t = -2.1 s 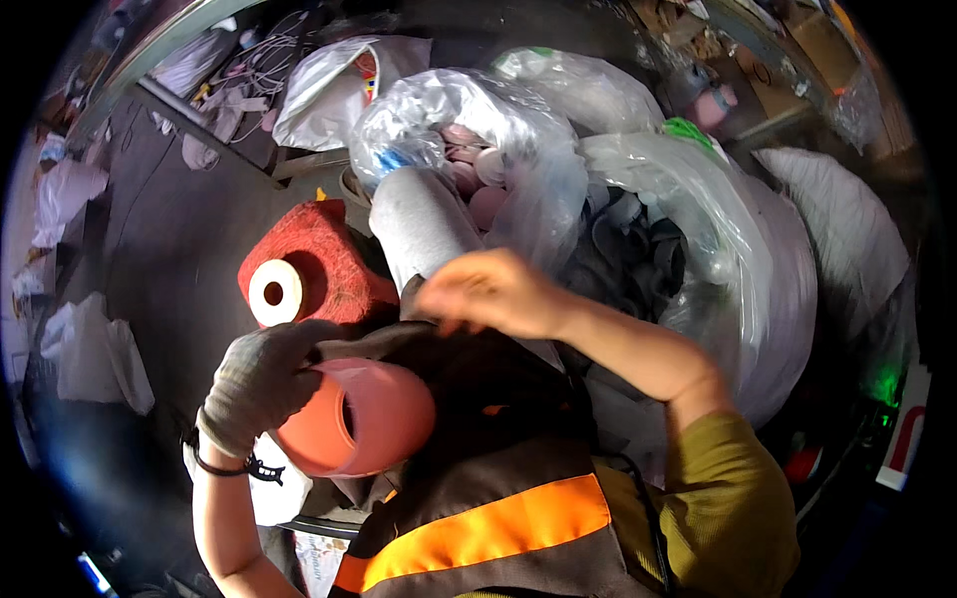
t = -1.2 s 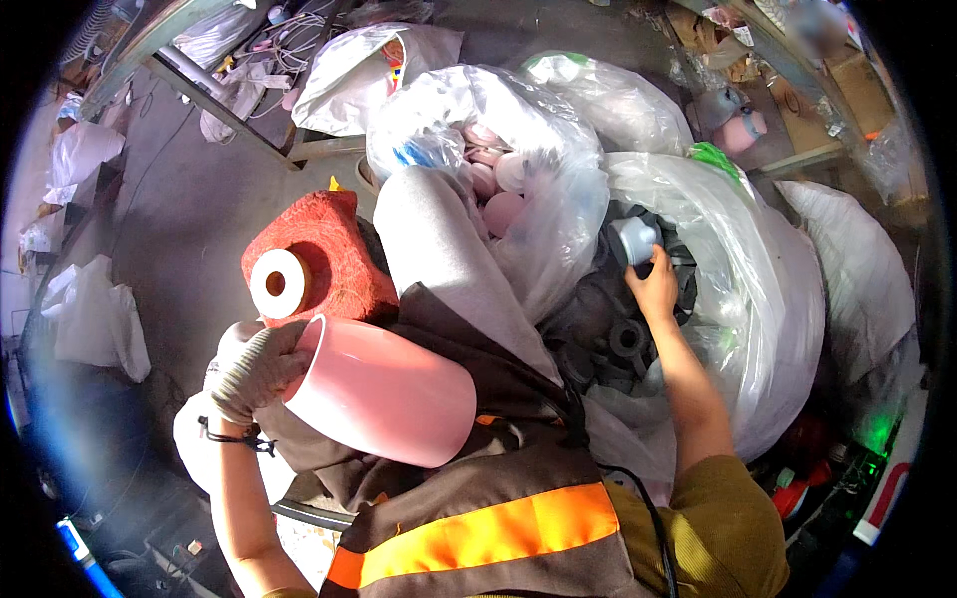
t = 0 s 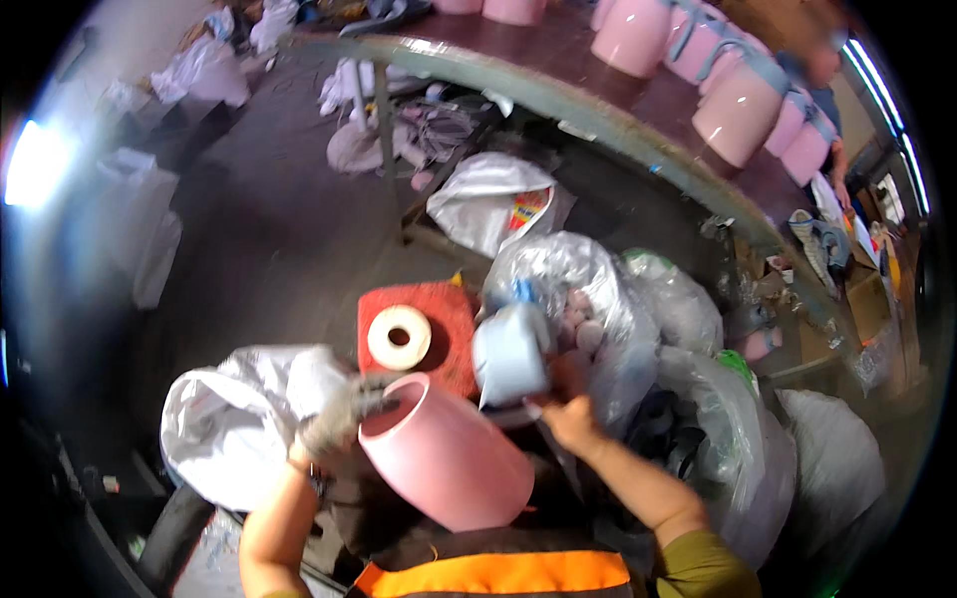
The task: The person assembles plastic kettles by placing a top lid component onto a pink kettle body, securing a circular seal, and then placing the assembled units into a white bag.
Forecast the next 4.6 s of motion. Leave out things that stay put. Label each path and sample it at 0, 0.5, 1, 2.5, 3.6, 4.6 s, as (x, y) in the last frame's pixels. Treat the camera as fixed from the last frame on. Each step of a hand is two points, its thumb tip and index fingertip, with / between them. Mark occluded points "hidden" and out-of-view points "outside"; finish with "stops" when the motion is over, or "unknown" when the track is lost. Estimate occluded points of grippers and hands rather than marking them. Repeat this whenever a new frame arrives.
pink kettle body: (446, 453) (472, 473) (474, 474) (464, 483) (409, 345) (414, 336)
blue-grey kettle top with handle: (513, 354) (469, 379) (460, 391) (450, 409) (415, 306) (407, 280)
cream ring-shaped block: (399, 338) (399, 338) (399, 338) (397, 336) (410, 250) (433, 207)
left hand: (397, 414)/(413, 389) (392, 364)/(445, 362) (387, 386)/(445, 377) (412, 358)/(400, 305) (426, 286)/(410, 207) (454, 277)/(444, 200)
right hand: (524, 404)/(542, 358) (515, 363)/(495, 351) (494, 379)/(479, 359) (489, 455)/(439, 362) (427, 336)/(427, 224) (493, 307)/(495, 276)

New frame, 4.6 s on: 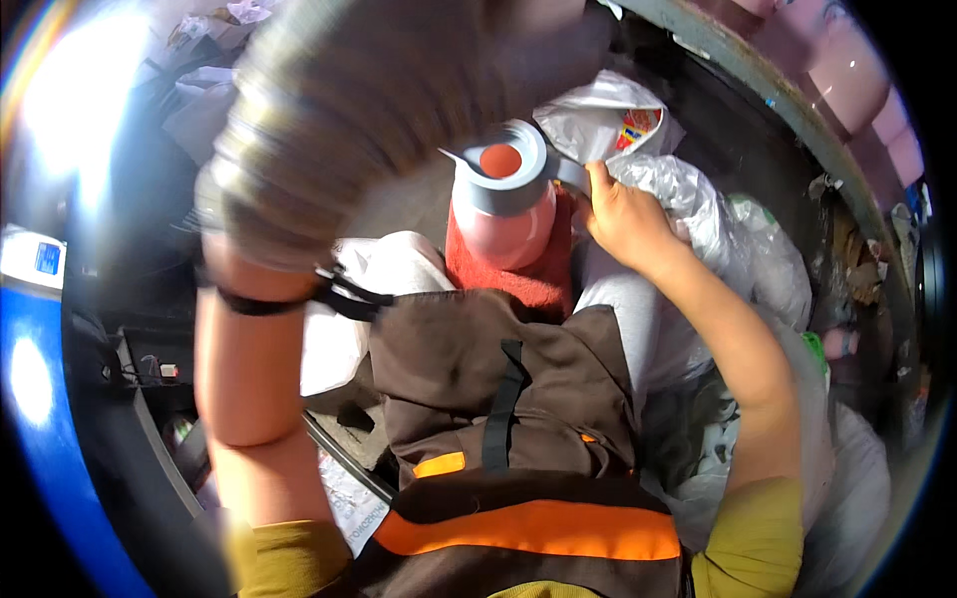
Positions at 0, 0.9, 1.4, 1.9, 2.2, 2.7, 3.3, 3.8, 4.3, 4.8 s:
pink kettle body: (504, 230) (505, 226) (772, 12) outside outside outside hidden hidden hidden hidden
blue-grey kettle top with handle: (502, 167) (532, 167) hidden hidden hidden hidden hidden hidden hidden hidden
cream ring-shaped block: (531, 45) (509, 125) (504, 198) (506, 231) (491, 228) stops
pink kettle body: hidden hidden hidden hidden hidden hidden (328, 479) (322, 476) (372, 339) (348, 364)
left hand: (553, 138)/(545, 56) (539, 141)/(526, 89) (522, 209)/(505, 164) (530, 245)/(517, 208) (460, 192)/(458, 178) (327, 266)/(325, 261) (279, 448)/(267, 445) (304, 473)/(293, 460) (284, 368)/(260, 326) (362, 362)/(328, 367)
right hand: (590, 206)/(597, 174) (569, 209)/(570, 158) unknown

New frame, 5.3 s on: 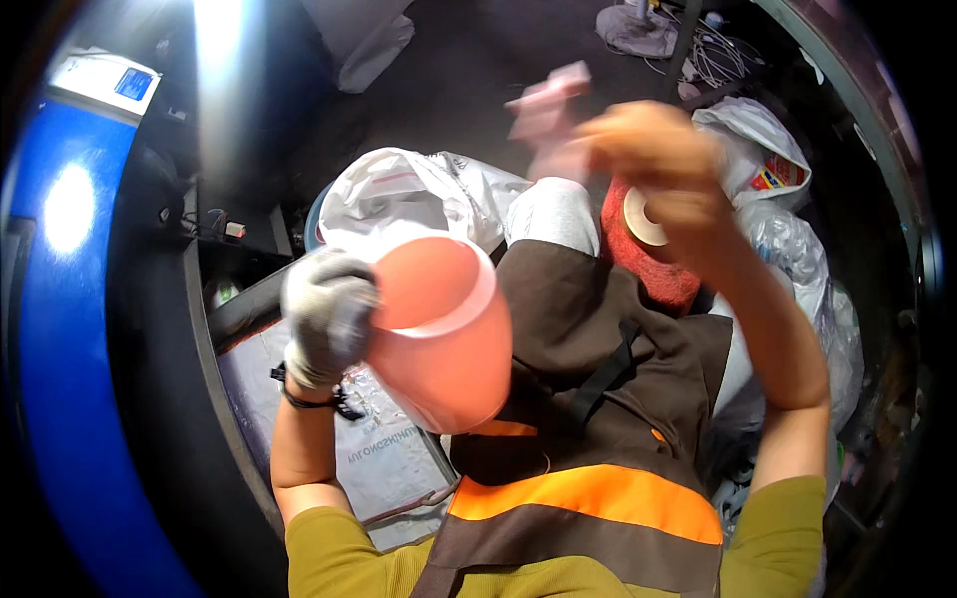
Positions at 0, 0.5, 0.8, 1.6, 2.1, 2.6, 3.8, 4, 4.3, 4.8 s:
pink kettle body: (434, 336) (649, 357) (640, 372) (632, 378) (638, 381) (638, 373) (643, 379) (642, 379) (638, 389) (645, 404)
blue-grey kettle top with handle: hidden hidden hidden (760, 434) (803, 317) (690, 274) (692, 283) (690, 283) (685, 292) (705, 310)
left hand: (384, 293)/(363, 304) (609, 266)/(590, 295) (654, 283)/(653, 287) (658, 302)/(660, 300) (656, 292)/(669, 294) (636, 227)/(675, 267) (672, 286)/(685, 284) (671, 291)/(680, 284) (665, 308)/(673, 291) (677, 332)/(685, 305)
right hand: (568, 184)/(557, 153) (778, 321)/(749, 310) (739, 463)/(730, 472) (739, 443)/(730, 450) (776, 377)/(805, 345) (735, 277)/(716, 270) (720, 294)/(707, 277) (715, 295)/(702, 278) (708, 304)/(692, 287) (697, 378)/(694, 279)

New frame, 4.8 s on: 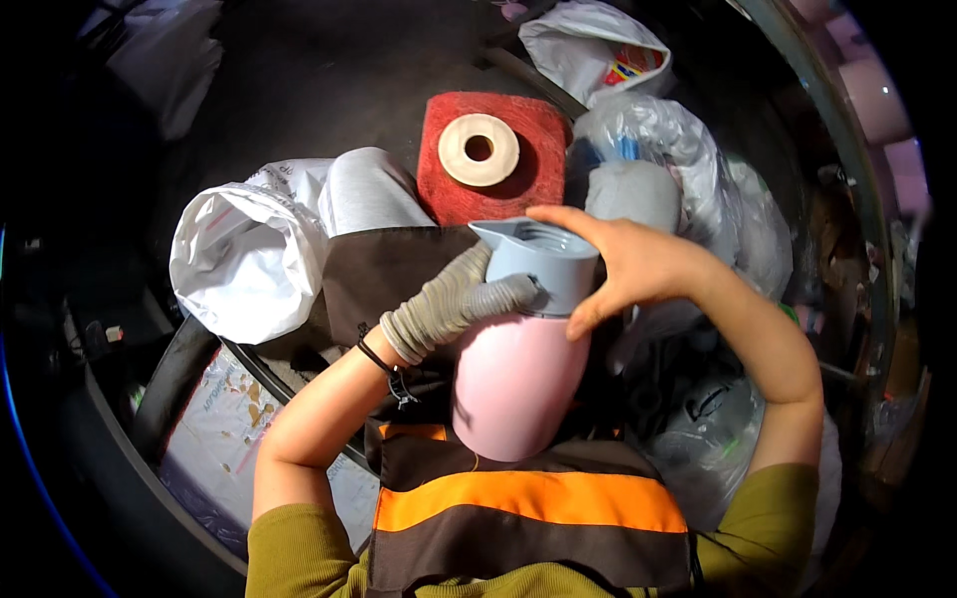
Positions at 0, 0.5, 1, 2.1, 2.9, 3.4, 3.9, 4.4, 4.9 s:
cream ring-shaped block: (478, 149) (494, 144) (333, 67) hidden (423, 82) (480, 165) (472, 163) (482, 162) (481, 165)
pink kettle body: (519, 384) (526, 366) (481, 157) (525, 172) (631, 138) hidden hidden hidden hidden
blue-grey kettle top with handle: (541, 266) (573, 255) (532, 64) (510, 98) (713, 51) hidden hidden hidden hidden
left hand: (531, 289)/(540, 245) (518, 163)/(491, 115) (372, 65)/(321, 29) unknown
right hand: (576, 333)/(539, 214) (607, 337)/(580, 201) (560, 162)/(561, 8) (587, 147)/(599, 114) (741, 144)/(748, 106) unknown

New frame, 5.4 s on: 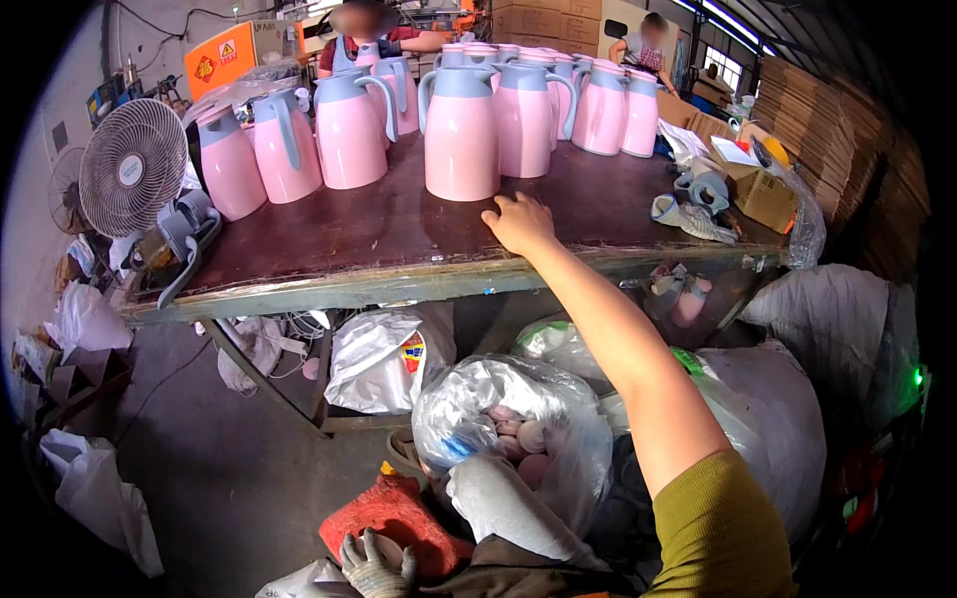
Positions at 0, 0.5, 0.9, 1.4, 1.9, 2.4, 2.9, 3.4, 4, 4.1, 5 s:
left hand: (410, 550)/(369, 533) (409, 549)/(368, 532) (409, 551)/(368, 533) (412, 554)/(372, 532) (382, 596)/(354, 585) unknown

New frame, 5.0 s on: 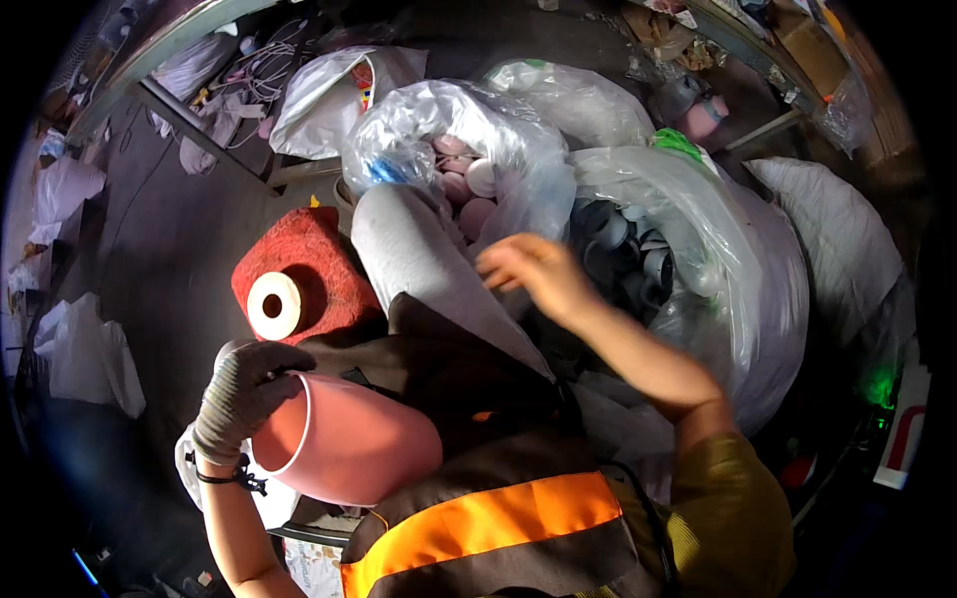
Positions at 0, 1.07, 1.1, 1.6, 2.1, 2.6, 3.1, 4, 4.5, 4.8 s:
cream ring-shaped block: (275, 305) (275, 305) (275, 305) (275, 305) (275, 305) (275, 305) (278, 291) (172, 269) (96, 230) (189, 248)
pink kettle body: (347, 440) (271, 465) (264, 470) (273, 458) (328, 444) (343, 450) (339, 433) (157, 356) (201, 299) (223, 290)
blue-grey kettle top with handle: hidden (318, 325) (309, 332) (309, 326) (320, 346) (334, 358) (325, 347) (242, 250) (216, 267) (254, 252)
left hand: (296, 386)/(305, 367) (241, 340)/(298, 304) (235, 350)/(291, 309) (232, 361)/(298, 319) (286, 379)/(314, 334) (331, 388)/(338, 341) (293, 291)/(271, 267) (195, 281)/(141, 230) (126, 243)/(79, 172) (205, 243)/(159, 176)
right hand: (503, 262)/(488, 267) (362, 257)/(348, 267) (349, 266)/(339, 274) (328, 277)/(333, 281) (352, 302)/(355, 291) (391, 393)/(317, 326) (380, 380)/(315, 325) (270, 273)/(197, 206) (292, 232)/(279, 204) (298, 241)/(290, 211)

